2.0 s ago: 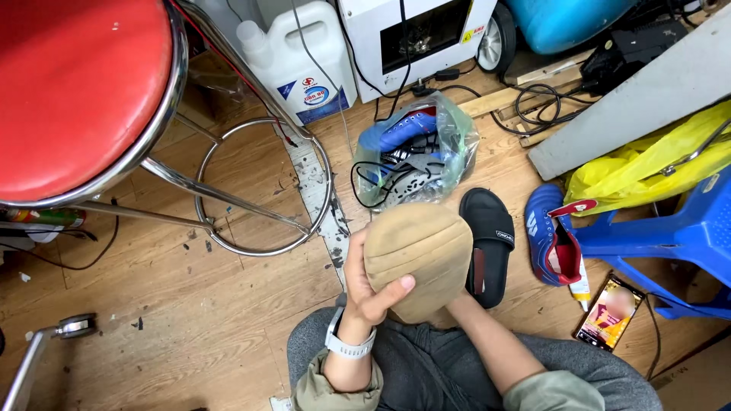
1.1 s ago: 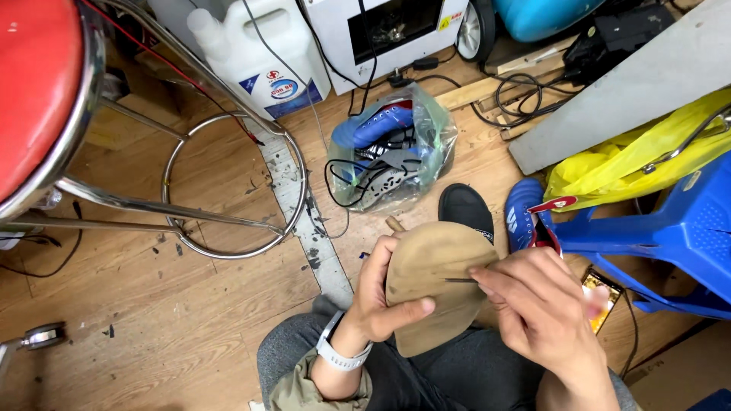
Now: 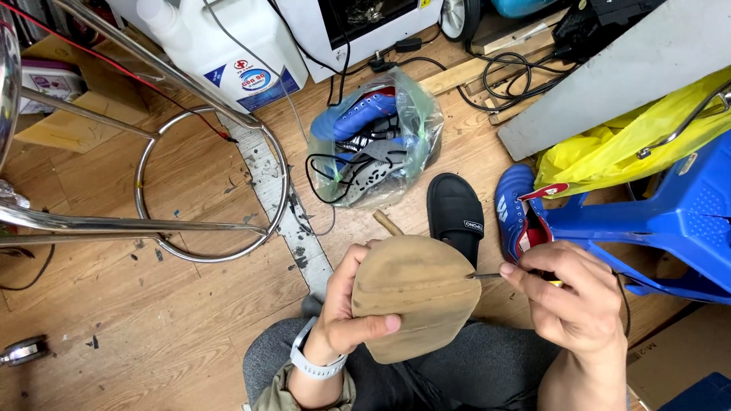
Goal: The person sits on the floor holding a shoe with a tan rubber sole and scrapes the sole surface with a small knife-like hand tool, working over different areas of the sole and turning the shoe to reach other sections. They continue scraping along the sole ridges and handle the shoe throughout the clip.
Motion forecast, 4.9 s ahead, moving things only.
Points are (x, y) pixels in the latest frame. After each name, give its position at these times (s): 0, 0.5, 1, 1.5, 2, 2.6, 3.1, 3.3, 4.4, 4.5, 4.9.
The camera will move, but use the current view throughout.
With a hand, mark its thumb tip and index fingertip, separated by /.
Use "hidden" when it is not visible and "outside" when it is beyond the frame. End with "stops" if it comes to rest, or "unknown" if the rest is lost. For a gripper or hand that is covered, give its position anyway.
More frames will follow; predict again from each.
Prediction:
shoe with tan rubber sole: (416, 297) (413, 296) (423, 298) (416, 296) (427, 296) (424, 285) (425, 284) (429, 284) (429, 281) stops
thin yellow-handled knife tool: (505, 276) (488, 274) (474, 278) (509, 278) (467, 295) (459, 287) (476, 284) (446, 292) (453, 293) (452, 291) (458, 283)
left hand: (394, 323)/(388, 271) (393, 322)/(387, 267) (407, 320)/(398, 271) (399, 320)/(392, 269) (419, 326)/(411, 269) (418, 322)/(411, 262) (420, 318)/(411, 264) (426, 321)/(416, 266) (424, 321)/(416, 271) (424, 320)/(415, 267) (421, 318)/(411, 266)
right hand: (521, 281)/(505, 274) (502, 286)/(490, 275) (485, 288)/(480, 282) (524, 285)/(511, 279) (474, 303)/(471, 295) (480, 298)/(468, 289) (503, 301)/(485, 286) (470, 297)/(455, 291) (473, 302)/(458, 293) (474, 302)/(459, 290) (480, 293)/(466, 284)

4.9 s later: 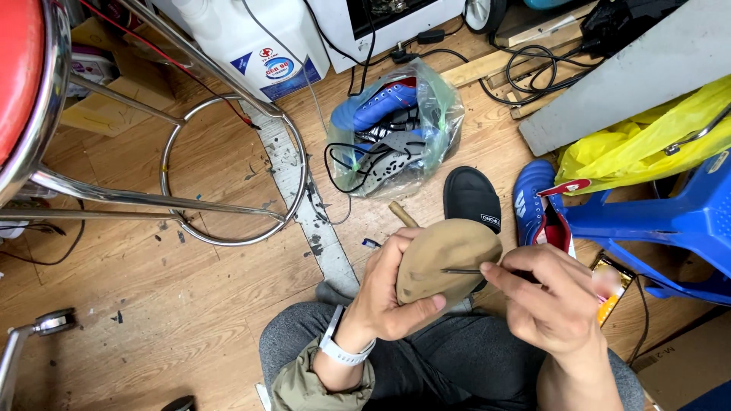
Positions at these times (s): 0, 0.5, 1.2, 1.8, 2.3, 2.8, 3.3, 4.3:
shoe with tan rubber sole: (448, 265) (449, 267) (431, 273) (429, 285) (426, 296) (427, 289) stops
thin yellow-handled knife tool: (480, 271) (468, 274) (529, 248) hidden hidden hidden hidden hidden
wooden-handled metal gouge: hidden hidden hidden (544, 302) (600, 302) (563, 289) (552, 274) (529, 267)
left hand: (442, 303)/(433, 250) (443, 305)/(434, 253) (422, 300)/(409, 252) (404, 300)/(399, 252) (396, 310)/(395, 259) (399, 308)/(395, 258) stops
right hand: (502, 281)/(488, 271) (489, 284)/(478, 272) (529, 245)/(528, 240) (538, 313)/(527, 304) (584, 303)/(588, 273) (568, 314)/(572, 277) (564, 292)/(565, 266) (532, 282)/(538, 264)

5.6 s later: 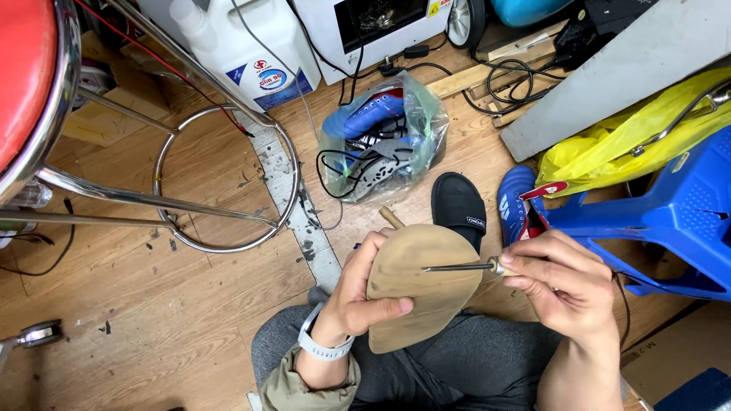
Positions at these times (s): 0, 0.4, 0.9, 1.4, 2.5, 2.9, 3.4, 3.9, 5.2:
wooden-handled metal gouge: (495, 266) (510, 261) (516, 260) (518, 257) (518, 253) (527, 248) (518, 249) (514, 253) (505, 259)
left hand: (408, 306)/(407, 255) (399, 304)/(393, 255) (395, 303)/(389, 260) (391, 304)/(382, 262) (390, 301)/(382, 255) (390, 298)/(383, 249) (399, 301)/(390, 258) (396, 302)/(388, 258) (411, 306)/(407, 253)
right hand: (500, 278)/(501, 260) (516, 276)/(519, 256) (521, 274)/(525, 255) (522, 270)/(528, 251) (520, 261)/(529, 249) (528, 253)/(537, 246) (522, 258)/(529, 245) (519, 267)/(524, 248) (511, 272)/(513, 255)

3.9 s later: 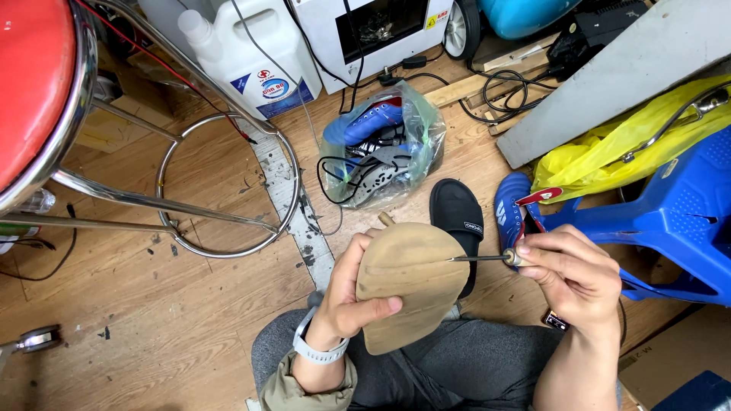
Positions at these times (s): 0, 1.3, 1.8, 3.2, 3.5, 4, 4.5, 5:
shoe with tan rubber sole: (411, 285) (419, 286) (418, 284) (424, 271) stops
wooden-handled metal gouge: (511, 257) (501, 263) (496, 266) (483, 269) (484, 268) (476, 269) (471, 270) (484, 265)
left hand: (396, 304)/(388, 261) (410, 307)/(406, 257) (410, 306)/(406, 258) (420, 302)/(411, 257) stops
right hand: (515, 270)/(520, 251) (507, 275)/(509, 258) (503, 278)/(504, 263) (488, 277)/(490, 260) (490, 278)/(491, 261) (481, 279)/(484, 261) (476, 279)/(477, 263) (488, 272)/(492, 260)

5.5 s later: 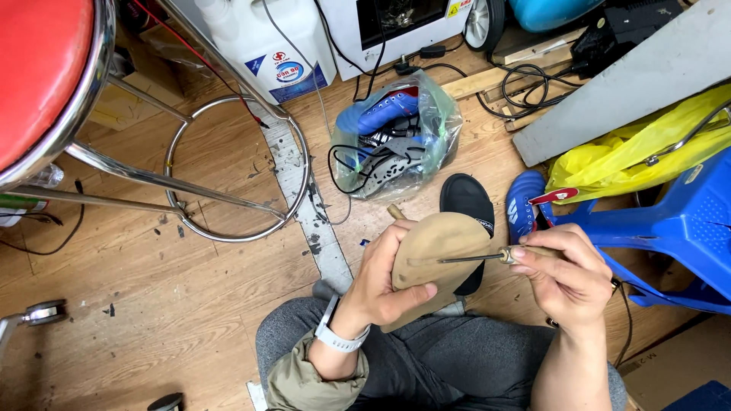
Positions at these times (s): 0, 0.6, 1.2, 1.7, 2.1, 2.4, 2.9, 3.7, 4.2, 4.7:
shoe with tan rubber sole: (439, 265) (442, 263) (444, 266) (441, 264) (449, 267) (447, 266) (441, 272) (445, 276) stops
wooden-handled metal gouge: (506, 255) (505, 256) (501, 257) (508, 257) (495, 261) (499, 260) (533, 239) (530, 238) stops
left hand: (435, 291)/(429, 244) (436, 291)/(432, 244) (439, 292)/(431, 246) (436, 290)/(429, 244) (443, 295)/(436, 248) (441, 294)/(436, 246) (434, 292)/(417, 256) (431, 299)/(423, 255) (434, 300)/(428, 255) (425, 299)/(422, 250)
right hand: (505, 265)/(515, 251) (506, 264)/(513, 254) (502, 266)/(507, 252) (515, 266)/(515, 250) (503, 273)/(505, 256) (505, 269)/(507, 254) (543, 241)/(537, 234) (539, 242)/(538, 231) stops

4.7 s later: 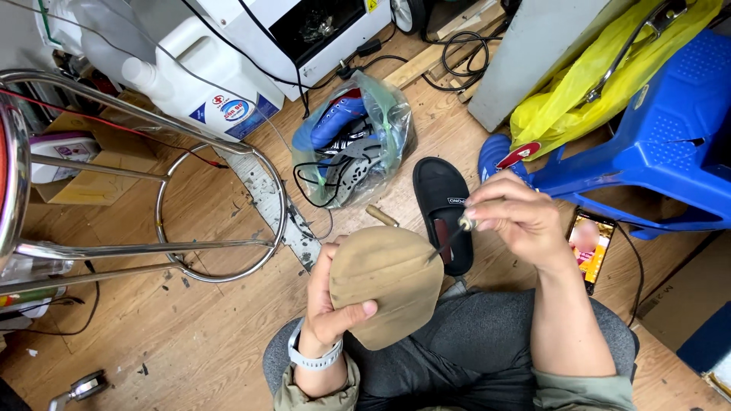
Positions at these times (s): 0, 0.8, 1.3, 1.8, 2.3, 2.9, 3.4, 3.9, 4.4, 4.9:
wooden-handled metal gouge: (465, 224) (450, 225) (470, 206) (449, 226) (470, 212) (450, 222) (442, 234) (455, 224) (462, 217) (444, 232)
left hand: (372, 306)/(361, 259) (366, 304)/(353, 257) (365, 308)/(346, 269) (373, 306)/(353, 270) (377, 302)/(354, 267) (378, 305)/(361, 263) stops
right hand: (475, 222)/(469, 215) (459, 224)/(454, 218) (476, 206)/(472, 198) (458, 223)/(453, 219) (477, 208)/(474, 204) (456, 223)/(454, 215) (447, 236)/(446, 227) (461, 225)/(461, 217) (466, 220)/(468, 209) (453, 229)/(449, 225)

